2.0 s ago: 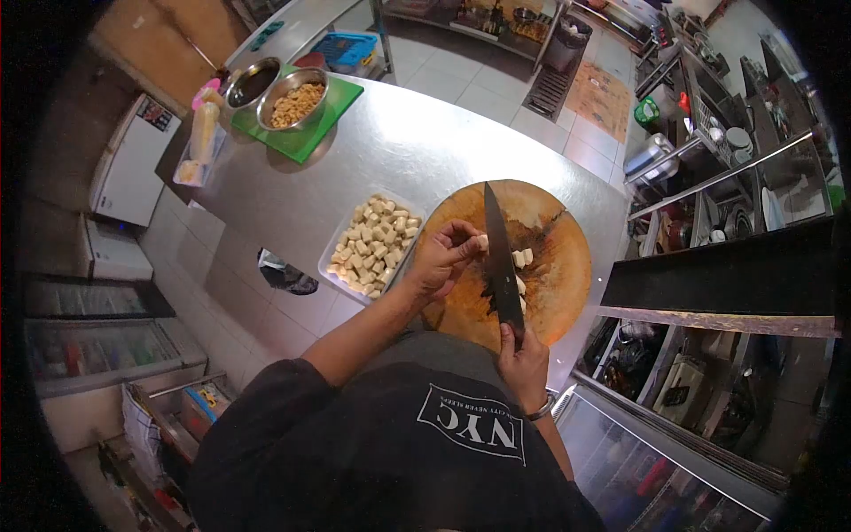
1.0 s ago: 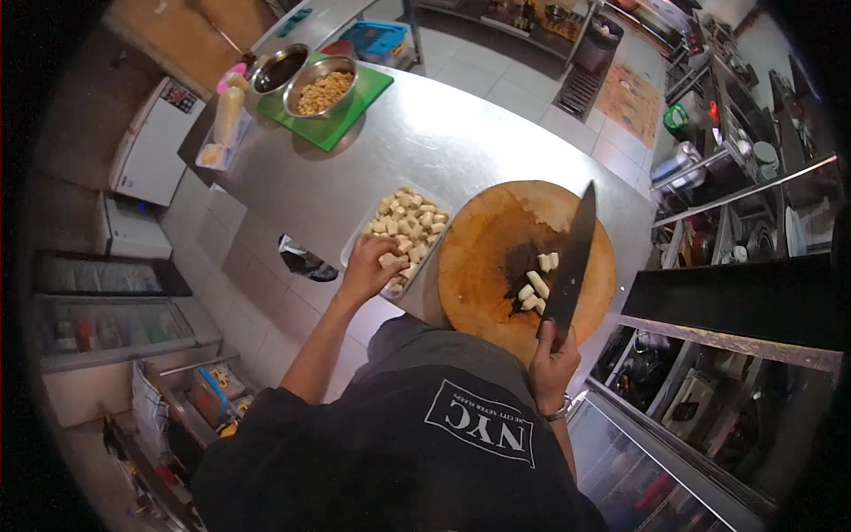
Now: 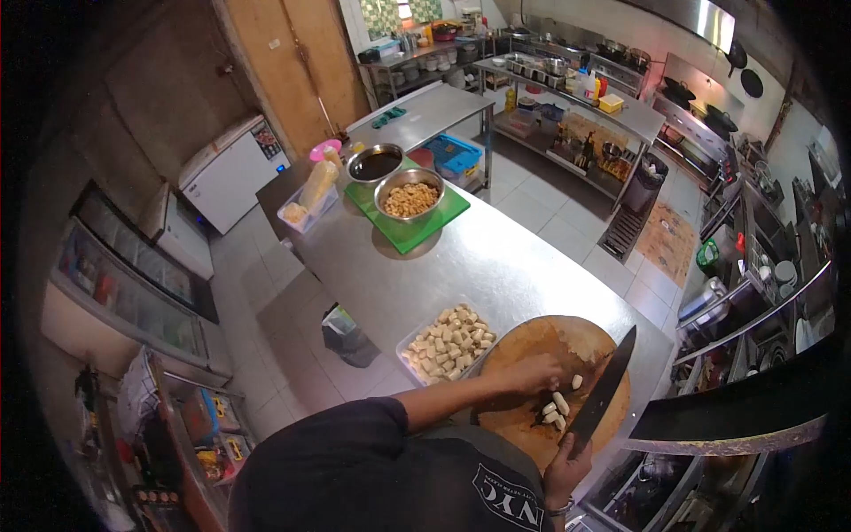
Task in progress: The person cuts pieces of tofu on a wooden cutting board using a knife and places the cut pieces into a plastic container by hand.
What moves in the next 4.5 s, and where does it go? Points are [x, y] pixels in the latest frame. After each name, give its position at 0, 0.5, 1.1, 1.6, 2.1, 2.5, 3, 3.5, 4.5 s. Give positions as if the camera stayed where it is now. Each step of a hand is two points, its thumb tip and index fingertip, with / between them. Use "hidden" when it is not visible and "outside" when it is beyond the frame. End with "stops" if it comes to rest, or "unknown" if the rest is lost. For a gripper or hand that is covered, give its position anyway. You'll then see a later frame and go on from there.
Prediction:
large dark chef's knife: [600, 396] [563, 387] [564, 387] [573, 387] [563, 387] [556, 384] [598, 389] [606, 398] [573, 385]
small white tofu piece: [557, 367] [549, 358] [555, 384] [557, 368] [553, 369] [550, 386] hidden hidden hidden
small white tofu piece: [576, 382] [576, 382] [576, 382] [576, 382] [576, 382] [576, 382] [576, 382] [568, 377] [552, 367]
left hand: [554, 387]/[557, 382] [542, 358]/[552, 354] [554, 383]/[557, 386] [549, 368]/[552, 362] [548, 371]/[548, 367] [543, 389]/[543, 385] [468, 357]/[469, 346] [568, 400]/[578, 390] [553, 364]/[561, 370]
right hand: [572, 436]/[574, 432] [551, 434]/[556, 428] [551, 435]/[554, 432] [556, 435]/[559, 432] [550, 435]/[554, 430] [546, 434]/[551, 429] [568, 431]/[568, 431] [574, 438]/[577, 433] [557, 434]/[560, 431]

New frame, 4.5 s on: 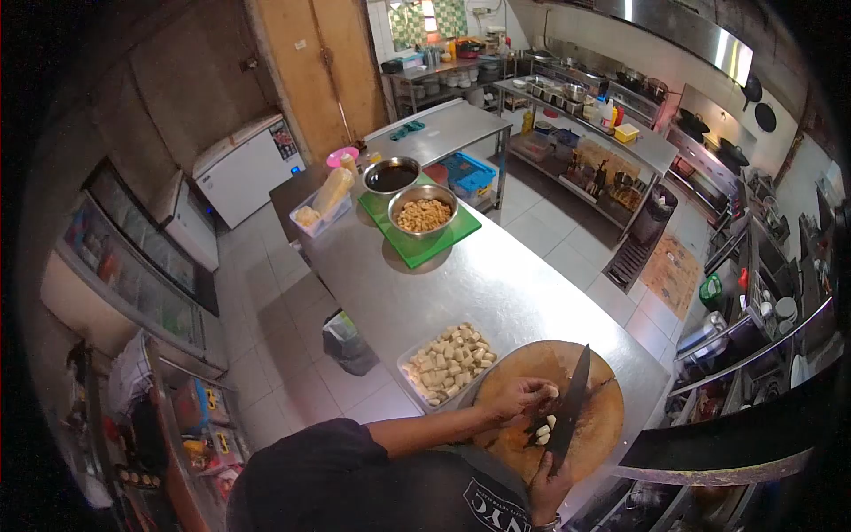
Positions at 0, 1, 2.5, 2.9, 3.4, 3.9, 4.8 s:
large dark chef's knife: [569, 408] [561, 410] [563, 405] [569, 406] [600, 421] [573, 411] [563, 409]
small white tofu piece: [551, 390] [554, 400] [517, 389] hidden hidden hidden hidden
small white tofu piece: [553, 417] [553, 417] [553, 417] [553, 417] [554, 404] [554, 387] [555, 412]
left hand: [552, 387]/[559, 393] [553, 399]/[556, 405] [517, 390]/[519, 384] [445, 390]/[444, 381] [544, 428]/[565, 421] [551, 393]/[560, 384] [553, 419]/[554, 422]
right hand: [550, 455]/[553, 453] [545, 456]/[549, 453] [543, 453]/[548, 448] [547, 451]/[551, 451] [567, 458]/[567, 459] [552, 456]/[556, 454] [546, 455]/[550, 454]

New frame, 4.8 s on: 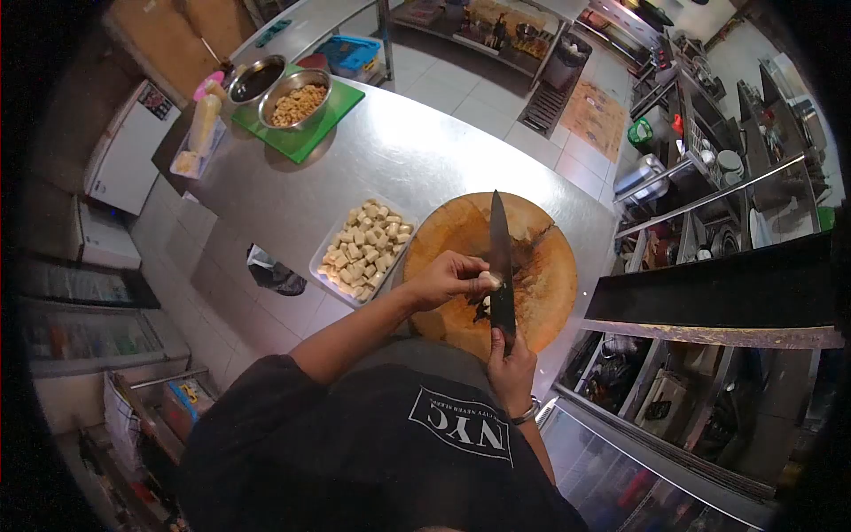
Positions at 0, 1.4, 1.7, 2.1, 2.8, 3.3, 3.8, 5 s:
large dark chef's knife: [501, 273] [508, 267] [542, 271] [551, 282] [496, 273] [497, 273] [496, 272] [504, 266]
small white tofu piece: [491, 279] [415, 243] hidden hidden hidden hidden hidden hidden
small white tofu piece: [487, 301] [487, 301] [487, 301] [482, 283] [472, 248] [485, 274] [472, 242] hidden
left hand: [492, 288]/[495, 290] [414, 248]/[412, 244] [422, 257]/[418, 247] [487, 312]/[500, 300] [468, 251]/[481, 241] [487, 283]/[490, 280] [460, 242]/[463, 234] [399, 256]/[396, 251]
right hand: [498, 331]/[502, 328] [498, 326]/[502, 320] [514, 326]/[516, 324] [523, 335]/[524, 334] [495, 335]/[502, 320] [496, 334]/[500, 325] [494, 331]/[500, 327] [495, 326]/[500, 318]

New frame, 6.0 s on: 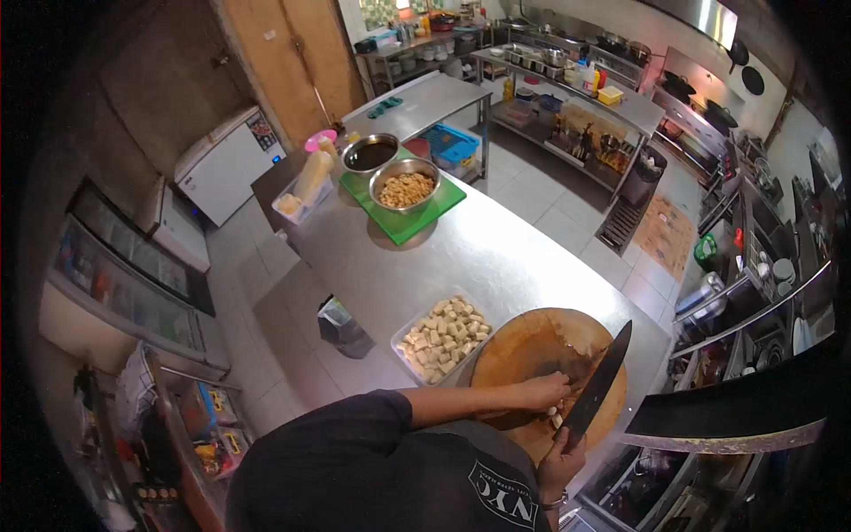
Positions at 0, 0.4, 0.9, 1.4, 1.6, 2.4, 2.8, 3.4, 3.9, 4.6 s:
large dark chef's knife: [594, 388] [581, 381] [559, 378] [558, 377] [562, 376] [557, 377] [550, 376] [613, 394] [576, 384] [560, 379]
small white tofu piece: [552, 411] [552, 411] [552, 411] [552, 411] [552, 411] [552, 411] [552, 411] [552, 411] [553, 363] [549, 350]
left hand: [559, 408]/[560, 398] [555, 368]/[561, 364] [543, 355]/[554, 354] [551, 381]/[555, 379] [550, 379]/[554, 374] [543, 363]/[542, 358] [537, 376]/[535, 371] [519, 396]/[530, 388] [555, 370]/[564, 362] [545, 351]/[555, 349]
right hand: [567, 429]/[568, 427] [558, 429]/[561, 425] [548, 428]/[552, 422] [546, 428]/[551, 423] [547, 428]/[552, 423] [545, 429]/[549, 422] [541, 427]/[546, 423] [576, 428]/[576, 424] [556, 432]/[560, 430] [548, 429]/[552, 426]

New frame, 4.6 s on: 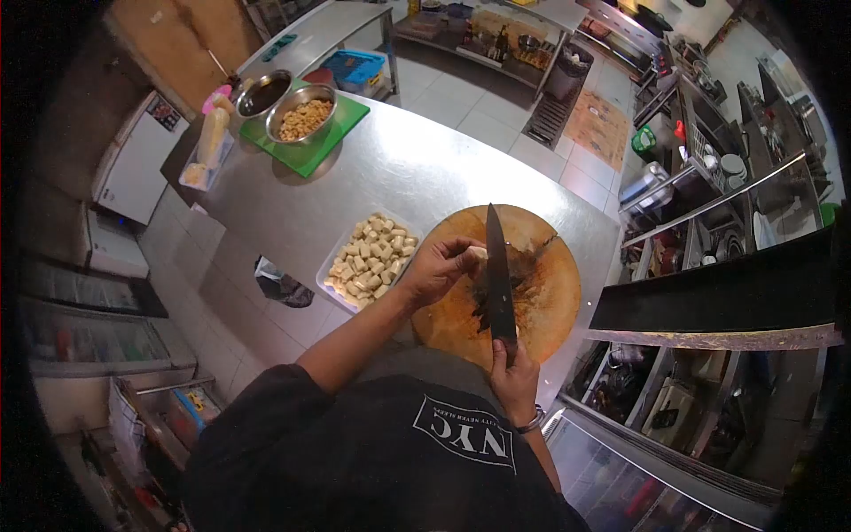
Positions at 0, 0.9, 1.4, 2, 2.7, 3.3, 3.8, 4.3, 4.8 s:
large dark chef's knife: [500, 283] [502, 285] [499, 284] [499, 278] [569, 289] [533, 287] [494, 283] [492, 287] [503, 284]
small white tofu piece: [477, 253] [475, 252] [479, 264] [457, 275] hidden hidden hidden hidden hidden
small white tofu piece: [508, 326] [508, 326] [508, 326] [508, 326] [508, 326] [489, 281] [463, 256] [471, 287] [453, 251]
left hand: [472, 254]/[485, 250] [466, 256]/[469, 246] [476, 269]/[472, 264] [455, 287]/[453, 277] [481, 323]/[490, 310] [494, 286]/[499, 271] [466, 256]/[478, 250] [482, 287]/[488, 287] [443, 251]/[454, 243]
right hand: [498, 342]/[503, 337] [499, 342]/[504, 337] [498, 343]/[502, 333] [496, 338]/[501, 329] [534, 340]/[535, 338] [514, 335]/[517, 330] [496, 342]/[499, 337] stops

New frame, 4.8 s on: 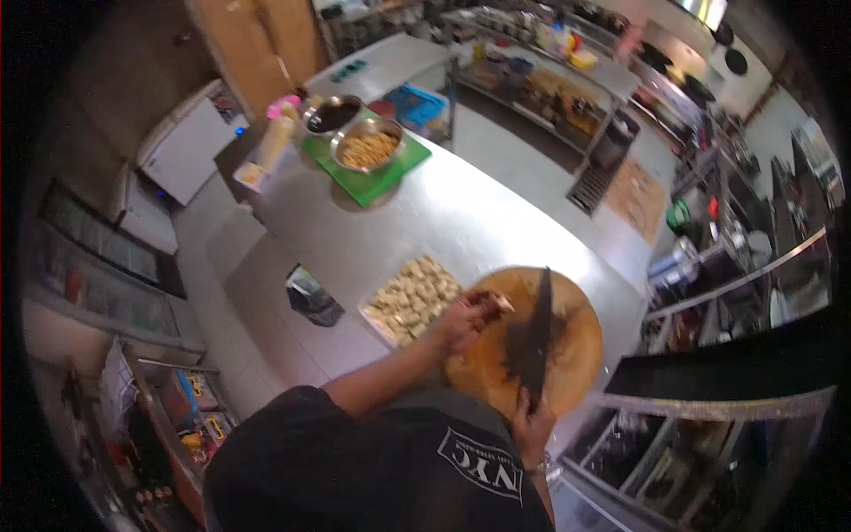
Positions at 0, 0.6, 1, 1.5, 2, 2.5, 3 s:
large dark chef's knife: [537, 340] [521, 340] [518, 343] [573, 356] [583, 356] [467, 344] [192, 279]
small white tofu piece: [504, 305] [510, 321] [511, 349] hidden hidden hidden hidden
left hand: [491, 303]/[501, 298] [501, 318]/[510, 316] [506, 348]/[511, 344] [414, 309]/[410, 301] [342, 360]/[334, 355] [300, 416]/[296, 420] [220, 402]/[219, 400]
right hand: [525, 392]/[527, 388] [517, 394]/[521, 393] [514, 397]/[518, 397] [561, 408]/[565, 403] [584, 402]/[592, 389] [447, 406]/[464, 385] [217, 312]/[211, 297]

